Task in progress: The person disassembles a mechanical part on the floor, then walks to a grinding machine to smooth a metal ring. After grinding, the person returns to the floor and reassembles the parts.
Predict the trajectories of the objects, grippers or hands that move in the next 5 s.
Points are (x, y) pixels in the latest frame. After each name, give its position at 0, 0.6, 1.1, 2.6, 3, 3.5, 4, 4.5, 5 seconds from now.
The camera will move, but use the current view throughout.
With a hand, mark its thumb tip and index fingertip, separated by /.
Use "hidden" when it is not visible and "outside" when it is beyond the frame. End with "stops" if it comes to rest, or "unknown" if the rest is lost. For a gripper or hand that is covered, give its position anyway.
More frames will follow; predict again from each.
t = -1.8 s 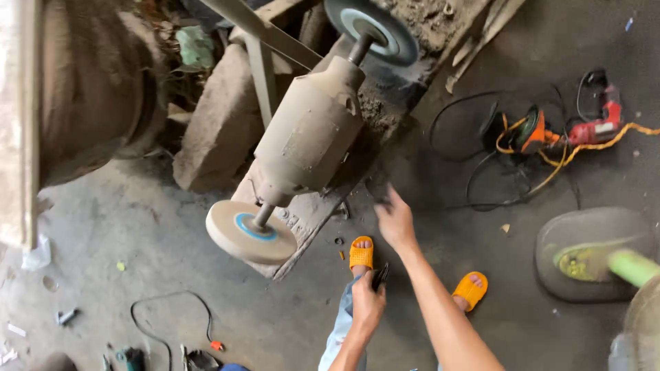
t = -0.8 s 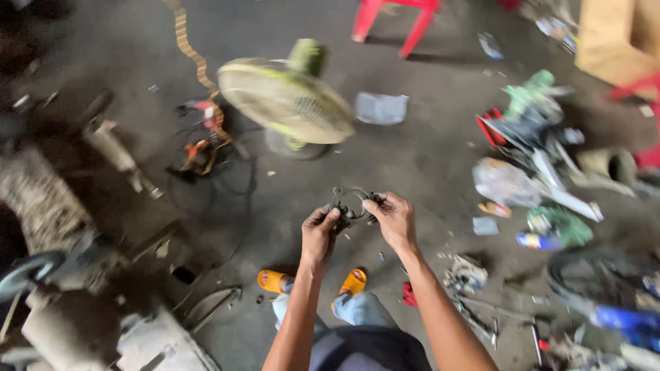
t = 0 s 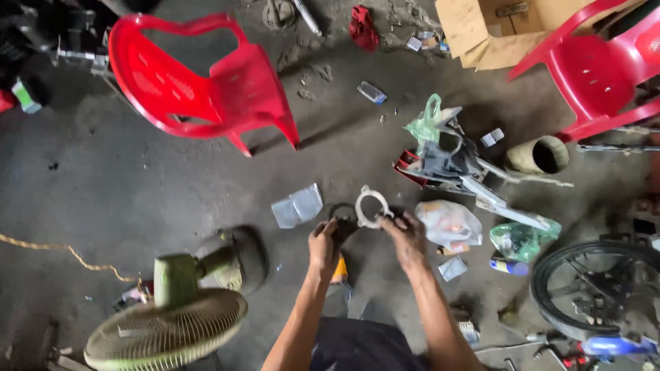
wide metal ring plate with three lugs: (343, 217) outside outside outside outside outside outside outside outside
narrow metal ring with three lugs: (371, 207) outside outside outside outside outside outside outside outside
left hand: (335, 216)/(335, 222) outside outside outside outside outside outside outside outside
right hand: (378, 216)/(384, 211) outside outside outside outside outside outside outside outside

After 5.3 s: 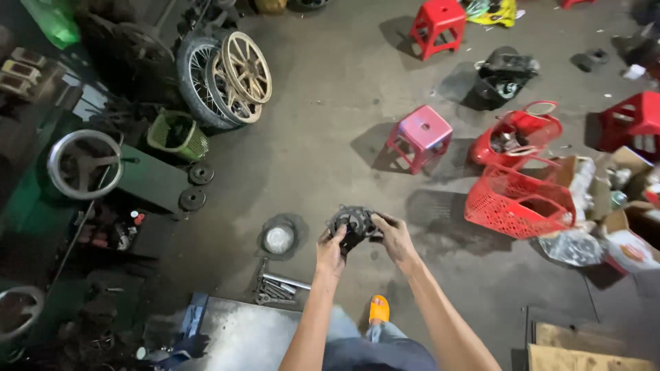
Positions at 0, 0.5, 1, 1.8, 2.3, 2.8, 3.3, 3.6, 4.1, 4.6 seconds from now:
wide metal ring plate with three lugs: (353, 224) (334, 66) outside outside outside outside outside outside outside outside
narrow metal ring with three lugs: (355, 223) (331, 30) outside outside outside outside outside outside outside outside
left hand: (346, 225)/(345, 222) (330, 69)/(331, 71) outside outside outside outside outside outside outside outside
right hand: (371, 217)/(370, 216) (349, 70)/(351, 76) outside outside outside outside outside outside outside outside

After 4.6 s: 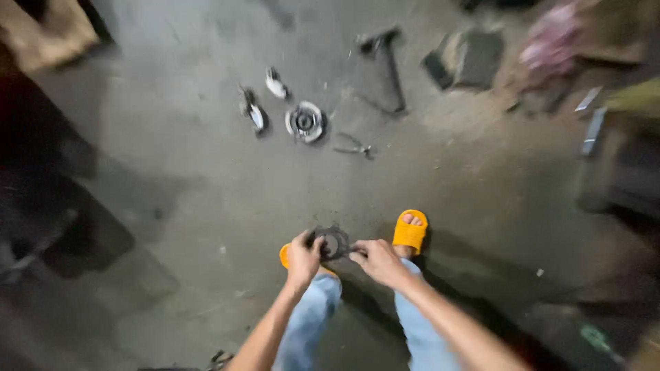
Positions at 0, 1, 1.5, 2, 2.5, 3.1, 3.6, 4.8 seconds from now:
wide metal ring plate with three lugs: (330, 243) (262, 162) (263, 161) (263, 161) (263, 161) (265, 161) (312, 138) (310, 137)
narrow metal ring with three lugs: (331, 243) (244, 178) (254, 169) stops
round clutch assembly: (305, 122) (305, 122) (305, 122) (308, 132) (311, 137) stops
left hand: (320, 242)/(318, 242) (258, 154)/(252, 145) (236, 168)/(227, 161) (258, 200)/(248, 194) (244, 166)/(238, 163) (266, 166)/(262, 164) (302, 143)/(301, 142) (299, 138)/(298, 135)
right hand: (356, 262)/(355, 257) (365, 177)/(365, 172) (371, 164)/(369, 164) (320, 153)/(295, 118) (317, 143)/(311, 112) (317, 153)/(314, 148) (332, 134)/(334, 133) (329, 134)/(332, 131)

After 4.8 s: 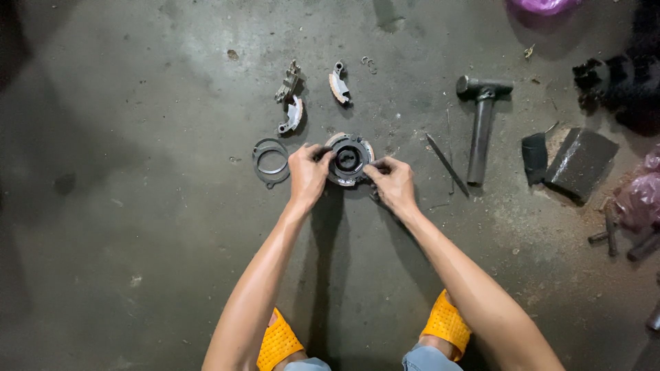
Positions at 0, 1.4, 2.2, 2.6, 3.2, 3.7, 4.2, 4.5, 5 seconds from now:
thin plain metal ring: (270, 157) (270, 157) (270, 157) (270, 157) (270, 157) (265, 157) (269, 158) (271, 158) (335, 178)
dark metal pliers: (382, 202) (382, 202) (390, 203) (353, 151) (368, 146) (397, 185) (391, 187) stops
left hand: (333, 156)/(332, 151) (336, 169)/(322, 166) (334, 171)/(322, 172) (341, 173)/(326, 172) (341, 174)/(325, 173) (288, 167)/(285, 165) (271, 174)/(258, 170) (269, 153)/(252, 142) (331, 191)/(332, 190)
right hand: (368, 168)/(372, 166) (357, 159)/(374, 153) (393, 218)/(407, 211) (342, 143)/(340, 146) (365, 138)/(363, 144) (403, 173)/(428, 170) (390, 178)/(393, 169) (369, 177)/(369, 172) (369, 160)/(357, 167)

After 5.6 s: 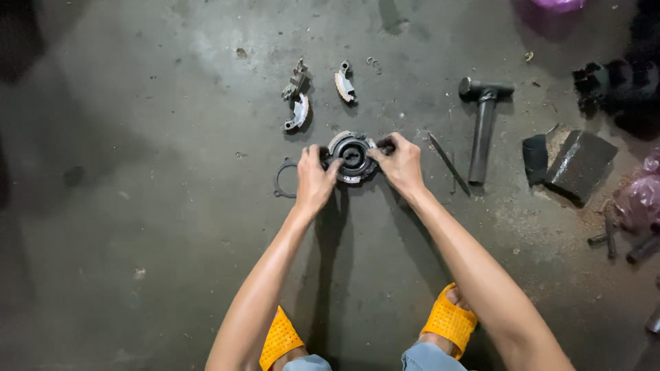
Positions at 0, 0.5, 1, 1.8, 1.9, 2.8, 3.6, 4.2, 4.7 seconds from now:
narrow metal ring with three lugs: (290, 179) (290, 179) (286, 178) (350, 164) (358, 160) (352, 154) (361, 154) stops
dark metal pliers: (400, 170) (400, 170) (400, 170) (400, 170) (400, 170) hidden (439, 135) (423, 175) (501, 147)
left hand: (341, 162)/(325, 154) (340, 160)/(325, 154) (294, 166)/(281, 158) (342, 187)/(349, 179) (330, 182)/(343, 170) (332, 164)/(328, 160) (358, 70)/(361, 69) (373, 84)/(373, 69) (344, 123)/(341, 113)
right hand: (366, 154)/(378, 148) (365, 155)/(379, 148) (389, 147)/(395, 143) (366, 171)/(367, 171) (377, 167)/(377, 168) (370, 153)/(375, 159) (406, 191)/(426, 179) (400, 216)/(417, 203) (462, 147)/(458, 143)

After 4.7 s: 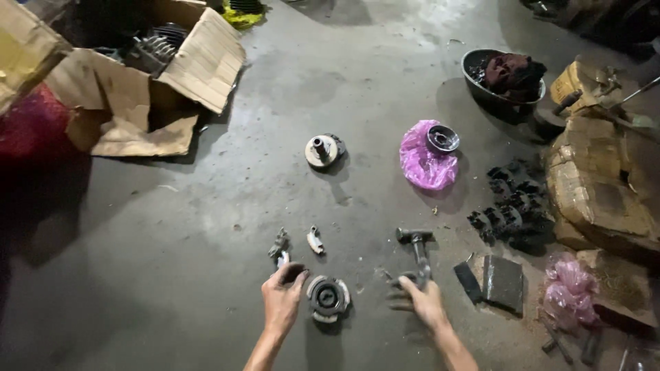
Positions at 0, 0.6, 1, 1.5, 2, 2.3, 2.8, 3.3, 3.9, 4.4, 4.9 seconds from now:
dark metal pliers: (404, 280) (315, 303) (326, 315) (325, 315) (330, 304) (341, 300) (345, 272) (338, 278) (334, 275) (331, 272) (326, 287)
left hand: (306, 275)/(304, 267) (305, 291)/(302, 288) (316, 301)/(312, 295) (315, 299)/(312, 296) (312, 302)/(311, 303) (312, 309)/(309, 308) (310, 317)/(306, 317) (309, 315)/(307, 310) (324, 318)/(320, 320) (326, 323)/(324, 319) (326, 330)/(324, 316)
right hand: (402, 283)/(399, 280) (327, 309)/(333, 326) (333, 316)/(335, 317) (330, 310)/(340, 314) (329, 318)/(339, 338) (334, 321)/(340, 335) (348, 297)/(351, 299) (343, 301)/(347, 305) (326, 315)/(345, 309) (327, 315)/(346, 312) (351, 310)/(360, 321)

